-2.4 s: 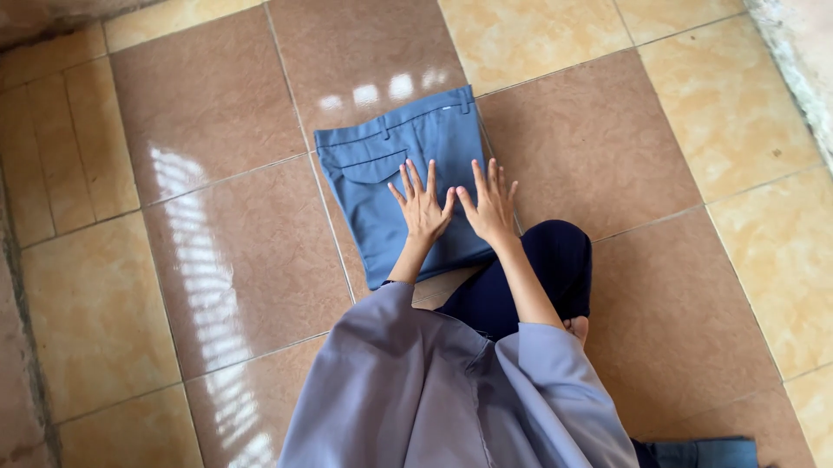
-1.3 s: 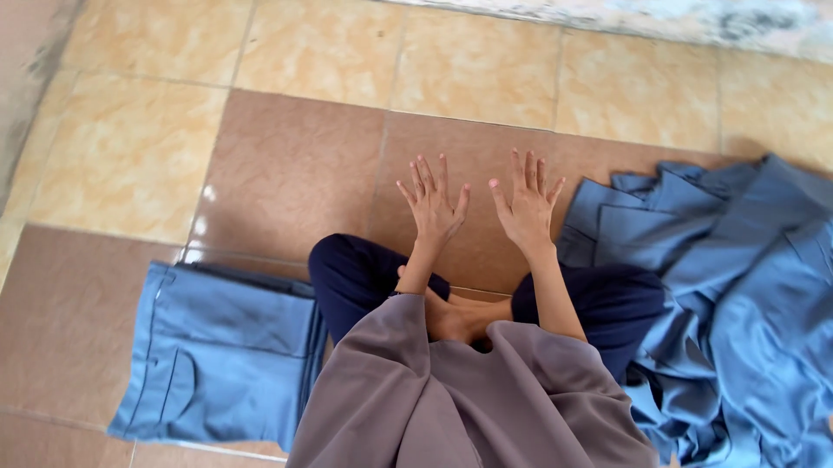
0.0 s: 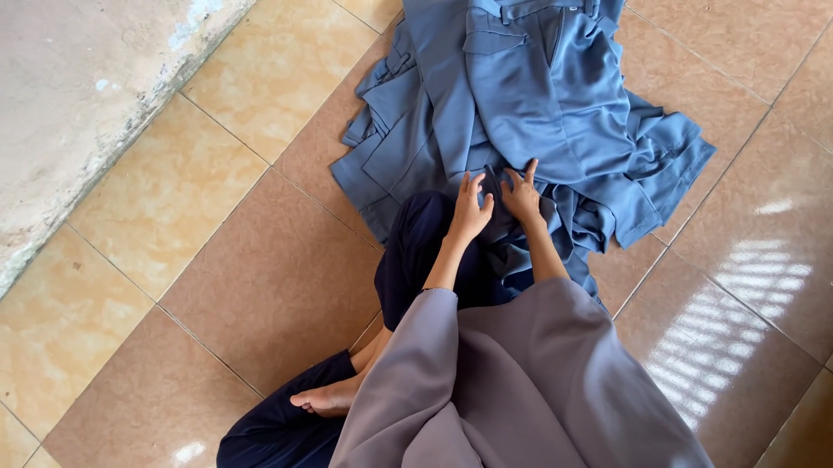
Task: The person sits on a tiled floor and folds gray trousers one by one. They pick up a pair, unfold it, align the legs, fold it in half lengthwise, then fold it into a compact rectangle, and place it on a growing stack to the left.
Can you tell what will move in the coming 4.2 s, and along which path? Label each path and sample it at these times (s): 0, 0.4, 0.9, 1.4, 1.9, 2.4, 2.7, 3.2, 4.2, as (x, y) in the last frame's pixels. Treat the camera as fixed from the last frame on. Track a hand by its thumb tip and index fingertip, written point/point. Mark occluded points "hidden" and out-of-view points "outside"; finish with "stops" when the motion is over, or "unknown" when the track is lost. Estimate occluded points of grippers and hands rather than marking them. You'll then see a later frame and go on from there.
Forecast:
blue-gray trousers: (544, 94) (540, 103) (470, 156) (492, 152) (476, 142) (389, 165) (301, 214) (222, 293) (287, 289)
left hand: (489, 195)/(484, 172) (461, 172)/(452, 163) (432, 177)/(439, 179) (502, 212)/(473, 177) (507, 217)/(486, 194) (427, 225)/(410, 214) (345, 259)/(323, 246) (258, 334)/(237, 326) (270, 335)/(255, 334)
right hand: (502, 182)/(505, 170) (491, 168)/(505, 177) (458, 216)/(456, 185) (530, 182)/(546, 170) (523, 148)/(510, 150) (425, 164)/(414, 173) (321, 200)/(320, 219) (220, 300)/(217, 304) (303, 271)/(327, 286)

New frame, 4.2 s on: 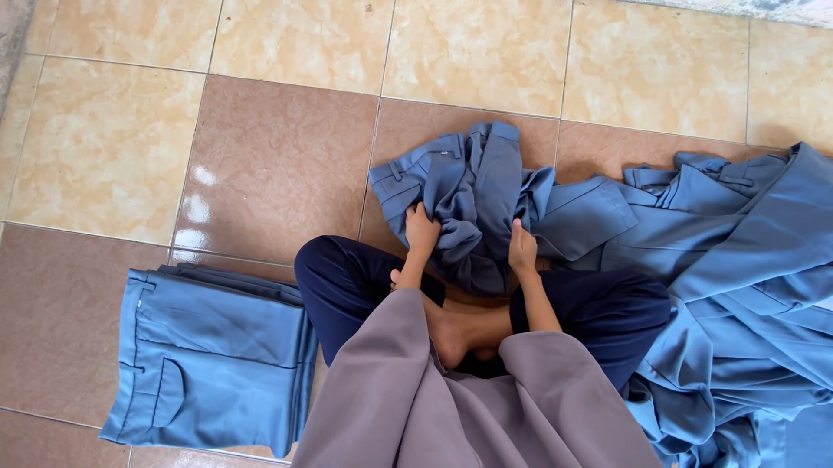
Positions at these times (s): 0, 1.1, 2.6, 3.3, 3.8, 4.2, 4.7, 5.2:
blue-gray trousers: (469, 205) (471, 217) (473, 224) (474, 206) (461, 217) (445, 211) (427, 202) (440, 194)
left hand: (433, 220)/(424, 206) (431, 226)/(428, 207) (441, 208)/(424, 213) (439, 169)/(438, 184) (447, 112)/(446, 128) (406, 101)/(401, 104) (332, 88)/(339, 83) (318, 100)/(330, 89)
right hand: (518, 220)/(509, 246) (494, 213)/(528, 193) (512, 209)/(520, 207) (531, 164)/(543, 155) (471, 160)/(473, 130) (452, 205)/(455, 166) (488, 248)/(495, 255) (543, 206)/(546, 210)

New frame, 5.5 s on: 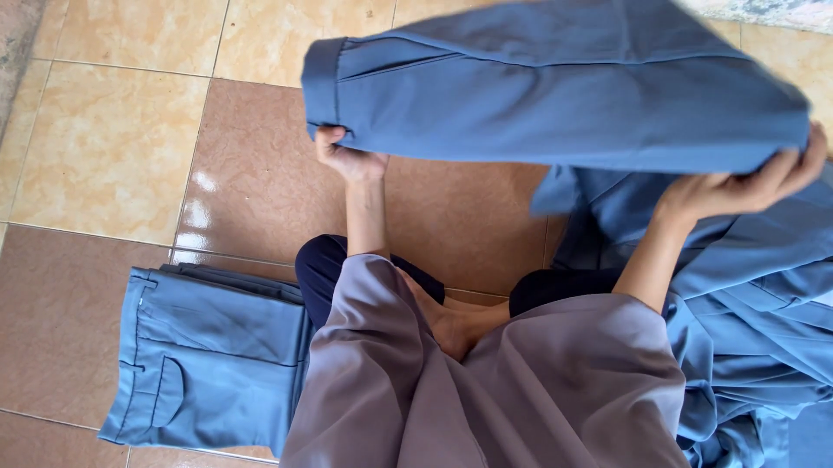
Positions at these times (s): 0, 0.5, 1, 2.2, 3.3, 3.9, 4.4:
blue-gray trousers: (560, 97) (506, 157) (505, 155) (429, 156) (418, 161) (417, 152) (409, 156)
left hand: (340, 129)/(336, 93) (356, 189)/(321, 203) (467, 234)/(465, 204) (389, 210)/(383, 185) (383, 204)/(388, 193) (412, 204)/(416, 191) (379, 199)/(379, 188)
right hand: (770, 147)/(779, 119) (533, 222)/(529, 222) (531, 217)/(527, 215) (522, 218)/(520, 208) (488, 231)/(499, 221) (553, 146)/(544, 131) (492, 219)/(491, 216)

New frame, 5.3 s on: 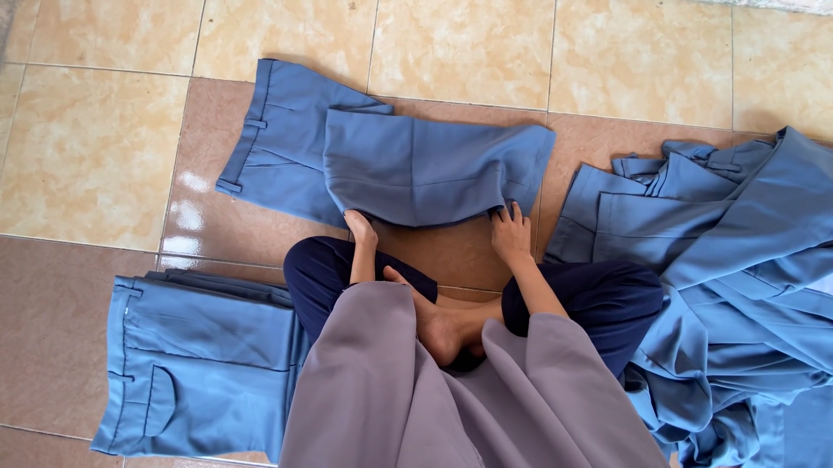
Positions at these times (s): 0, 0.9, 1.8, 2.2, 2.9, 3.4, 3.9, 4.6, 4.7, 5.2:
blue-gray trousers: (391, 159) (403, 157) (389, 153) (351, 158) (350, 159) (346, 157) (345, 158) (342, 160) (348, 160) (349, 161)
left hand: (346, 196)/(350, 190) (427, 228)/(419, 210) (425, 212)/(403, 176) (385, 210)/(363, 176) (415, 208)/(410, 210) (421, 227)/(406, 224) (420, 237)/(409, 223) (423, 235)/(413, 225) (423, 235)/(413, 224) (423, 232)/(416, 215)
right hand: (492, 222)/(493, 214) (553, 219)/(548, 212) (532, 226)/(530, 221) (493, 228)/(501, 224) (508, 211)/(513, 208) (495, 222)/(496, 207) (500, 215)/(506, 199) (495, 219)/(494, 198) (512, 219)/(514, 201) (512, 216)/(524, 216)

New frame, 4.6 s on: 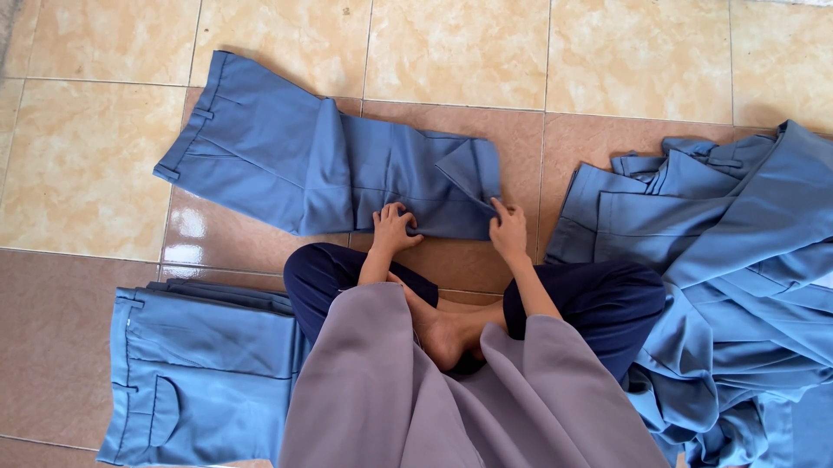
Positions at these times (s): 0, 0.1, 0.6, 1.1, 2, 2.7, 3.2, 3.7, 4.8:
blue-gray trousers: (338, 164) (344, 164) (346, 165) (347, 165) (349, 165) (379, 168) (392, 168) (393, 167) (371, 166)
left hand: (421, 237)/(411, 227) (422, 237)/(411, 227) (422, 234)/(414, 218) (421, 238)/(400, 191) (414, 232)/(410, 221) (419, 221)/(409, 208) (416, 241)/(404, 219) (411, 226)/(408, 226) (441, 223)/(431, 217)
right hand: (493, 220)/(491, 199) (511, 219)/(511, 201) (510, 216)/(522, 216) (526, 202)/(534, 200) (513, 227)/(532, 221) (607, 199)/(603, 206) (575, 215)/(591, 234) (587, 212)/(607, 212) (472, 239)/(471, 233)

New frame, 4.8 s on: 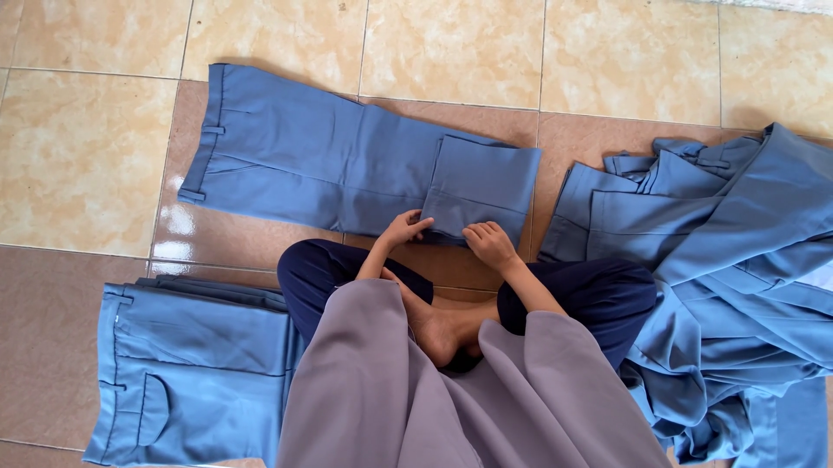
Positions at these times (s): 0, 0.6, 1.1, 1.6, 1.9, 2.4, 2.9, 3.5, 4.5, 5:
blue-gray trousers: (364, 162) (356, 164) (344, 161) (389, 167) (392, 167) (392, 167) (395, 166) (452, 175) (495, 175) (481, 176)
left hand: (434, 220)/(424, 214) (383, 198)/(380, 188) (363, 205)/(335, 194) (402, 209)/(389, 194) (405, 201)/(395, 197) (395, 186)/(400, 165) (410, 209)/(387, 187) (391, 206)/(366, 191) (387, 206)/(367, 196) (383, 216)/(363, 201)
right hand: (465, 236)/(464, 230) (501, 211)/(509, 209) (476, 231)/(485, 220) (539, 213)/(539, 212) (532, 213)/(538, 210) (526, 213)/(537, 210) (542, 206)/(549, 208) (573, 218)/(585, 234) (611, 182)/(622, 170) (523, 221)/(517, 198)

